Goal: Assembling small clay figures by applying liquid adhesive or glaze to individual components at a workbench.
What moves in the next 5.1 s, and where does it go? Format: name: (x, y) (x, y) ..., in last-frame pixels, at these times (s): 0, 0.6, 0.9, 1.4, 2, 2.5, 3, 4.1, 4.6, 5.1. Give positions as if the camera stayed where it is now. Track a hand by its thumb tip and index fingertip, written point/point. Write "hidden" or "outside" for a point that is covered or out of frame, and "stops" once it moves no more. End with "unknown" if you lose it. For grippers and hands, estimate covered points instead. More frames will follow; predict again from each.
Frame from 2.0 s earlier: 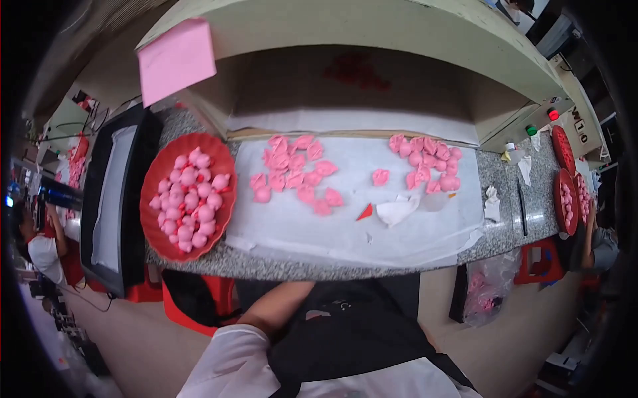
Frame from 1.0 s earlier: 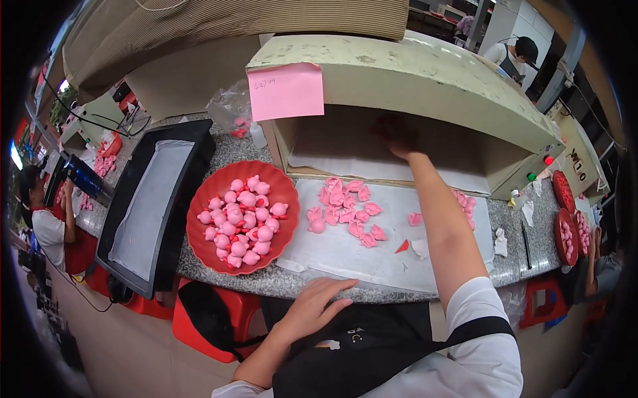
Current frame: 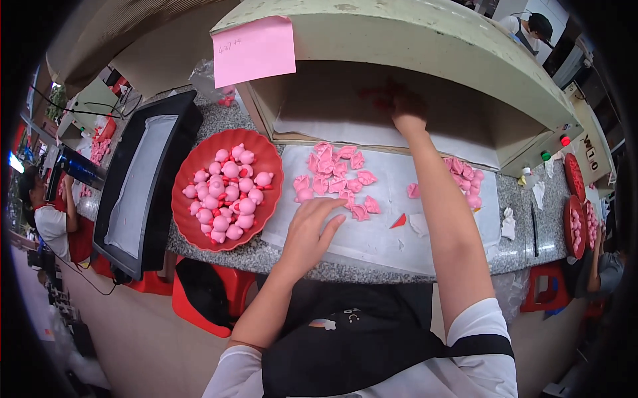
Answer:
red toy feet piece: hidden (403, 238) (390, 239) (381, 247) (380, 252) (383, 255) (385, 257) (371, 263) (377, 246) (380, 267)
pink hollow toy body half: (366, 178) (370, 179) (370, 225) (375, 244) (370, 255) (374, 256) (375, 257) (362, 271) (369, 253) (378, 257)
left hand: (344, 220)/(345, 205) (371, 181)/(374, 173) (368, 224)/(367, 215) (367, 247)/(370, 235) (365, 259)/(366, 248) (372, 259)/(374, 248) (371, 258)/(375, 249) (364, 248)/(372, 246) (363, 255)/(365, 252) (366, 253)/(382, 244)
right hand: (389, 99)/(394, 84) (404, 243)/(409, 235) (391, 245)/(395, 232) (381, 253)/(384, 238) (375, 262)/(381, 244) (383, 263)/(378, 247) (378, 264)/(380, 251) (376, 275)/(377, 245) (375, 262)/(374, 242) (383, 270)/(385, 257)

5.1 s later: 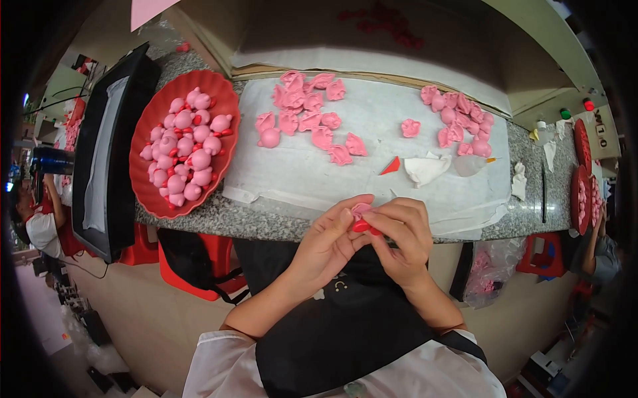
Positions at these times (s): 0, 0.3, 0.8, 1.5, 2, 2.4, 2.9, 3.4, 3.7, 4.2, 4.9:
red toy feet piece: (363, 227) (344, 216) (312, 205) hidden hidden (301, 184) (323, 199) (349, 224) (360, 237) (362, 239) (365, 243)
pink hollow toy body half: (362, 211) (345, 202) (318, 192) hidden hidden (307, 169) (323, 184) (349, 208) (366, 221) (369, 225) (373, 229)
translucent glue bottle with orange nozzle: (470, 165) (470, 165) (470, 165) (470, 165) (470, 165) (470, 165) (470, 165) (483, 209) (466, 250) (417, 279) (414, 280)
thin black stick tool: (544, 196) (544, 196) (550, 179) (563, 151) hidden hidden hidden hidden hidden hidden hidden
left hand: (343, 209)/(366, 196) (319, 202)/(347, 184) (295, 190)/(318, 171) (276, 166)/(294, 165) (329, 152)/(345, 139) (283, 174)/(304, 151) (295, 188)/(323, 163) (323, 211)/(354, 185) (340, 220)/(374, 198) unknown
right hand: (367, 230)/(368, 214) (468, 196)/(498, 177) (540, 196)/(551, 190) (567, 151)/(564, 153) (569, 105)/(580, 106) (595, 146)/(600, 142) (486, 176)/(506, 159) (483, 226)/(491, 195) (468, 272)/(483, 231) (387, 302)/(434, 271) (383, 298)/(429, 273)

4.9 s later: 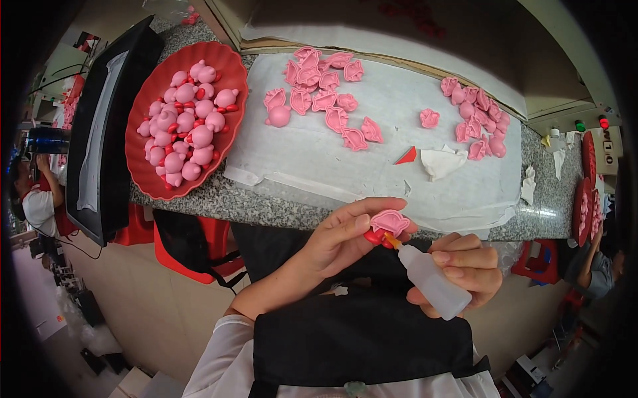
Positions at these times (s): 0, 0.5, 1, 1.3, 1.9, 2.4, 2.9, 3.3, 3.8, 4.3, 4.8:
right hand: (396, 298)/(449, 275) (393, 302)/(447, 278) (393, 304)/(447, 282) (397, 307)/(451, 286) (387, 301)/(447, 285) (392, 296)/(443, 287) (393, 300)/(451, 284) (395, 296)/(448, 283) (400, 295)/(458, 283) stops

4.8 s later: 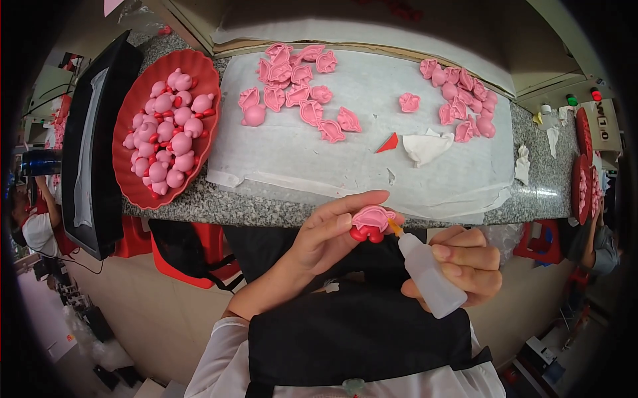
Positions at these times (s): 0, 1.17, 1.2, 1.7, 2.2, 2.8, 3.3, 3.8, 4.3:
translucent glue bottle with orange nozzle: (431, 276) (432, 269) (432, 268) (452, 269) (439, 266) (449, 275) (443, 268) stops
right hand: (390, 292)/(449, 270) (392, 285)/(447, 261) (392, 285)/(447, 261) (426, 294)/(475, 260) (403, 283)/(462, 256) (416, 288)/(463, 272) (423, 272)/(468, 258) (399, 285)/(455, 263) (403, 284)/(464, 266)

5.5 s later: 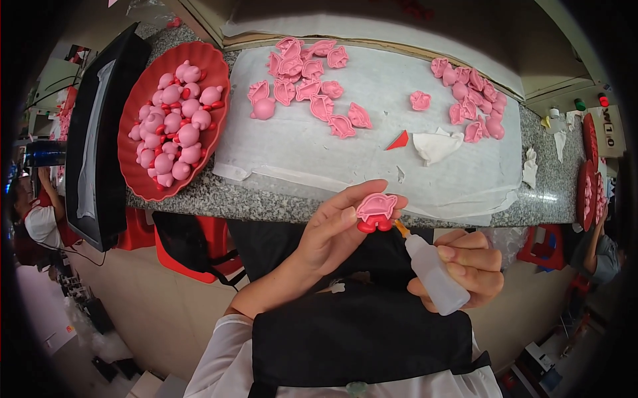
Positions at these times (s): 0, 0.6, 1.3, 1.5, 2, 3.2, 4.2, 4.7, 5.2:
red toy feet piece: hidden (373, 224) (373, 223) (373, 223) hidden (377, 228) (380, 231) (382, 233) (332, 200)
pink hollow toy body half: hidden (375, 207) (376, 206) (376, 206) hidden (381, 211) (385, 214) (387, 216) (332, 182)
translucent glue bottle with orange nozzle: (436, 275) (435, 275) (443, 277) (440, 288) (428, 284) (427, 283) (427, 285) (430, 283) (505, 178)
right hand: (398, 290)/(453, 270) (397, 289)/(453, 271) (399, 297)/(461, 275) (398, 308)/(462, 283) (389, 304)/(447, 280) (383, 303)/(444, 278) (388, 304)/(446, 281) (392, 300)/(449, 279) (496, 184)/(507, 163)

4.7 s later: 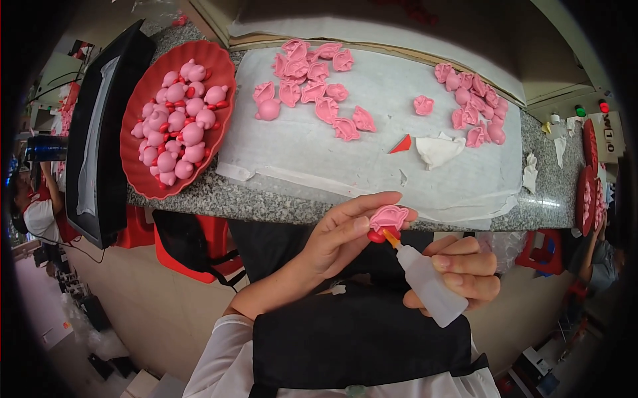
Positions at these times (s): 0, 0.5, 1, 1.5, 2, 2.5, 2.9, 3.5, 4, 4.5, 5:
red toy feet piece: (383, 235) (334, 202) (340, 213) (366, 221) (387, 226) (388, 237) (391, 241) (401, 257) (405, 272) (382, 244) (372, 229)
pink hollow toy body half: (388, 218) (334, 185) (339, 196) (369, 204) (391, 211) (393, 217) (396, 218) (403, 234) (402, 253) (394, 226) (389, 225)
pink rounded toy body half: (423, 105) (423, 105) (421, 107) (466, 175) (458, 199) (400, 228) (402, 231) (409, 243) (412, 258) (399, 237) (392, 234)
translucent glue bottle with orange nozzle: (431, 285) (504, 182) (437, 116) (485, 177) (484, 213) (441, 244) (441, 241) (444, 237) (434, 234) (432, 237) (423, 247)
left hand: (364, 224)/(393, 192) (301, 191)/(334, 158) (311, 204)/(342, 170) (342, 205)/(374, 177) (368, 211)/(399, 187) (381, 222)/(408, 201) (385, 229)/(407, 203) (398, 249)/(403, 208) (390, 272)/(415, 245) (380, 253)/(394, 211) (380, 245)/(391, 218)
right hand: (392, 302)/(450, 280) (495, 188)/(506, 167) (429, 121)/(431, 103) (470, 183)/(471, 165) (453, 213)/(462, 186) (407, 244)/(411, 212) (407, 243)/(415, 209) (411, 269)/(407, 229) (415, 261)/(395, 246) (393, 254)/(399, 223) (378, 249)/(399, 214)

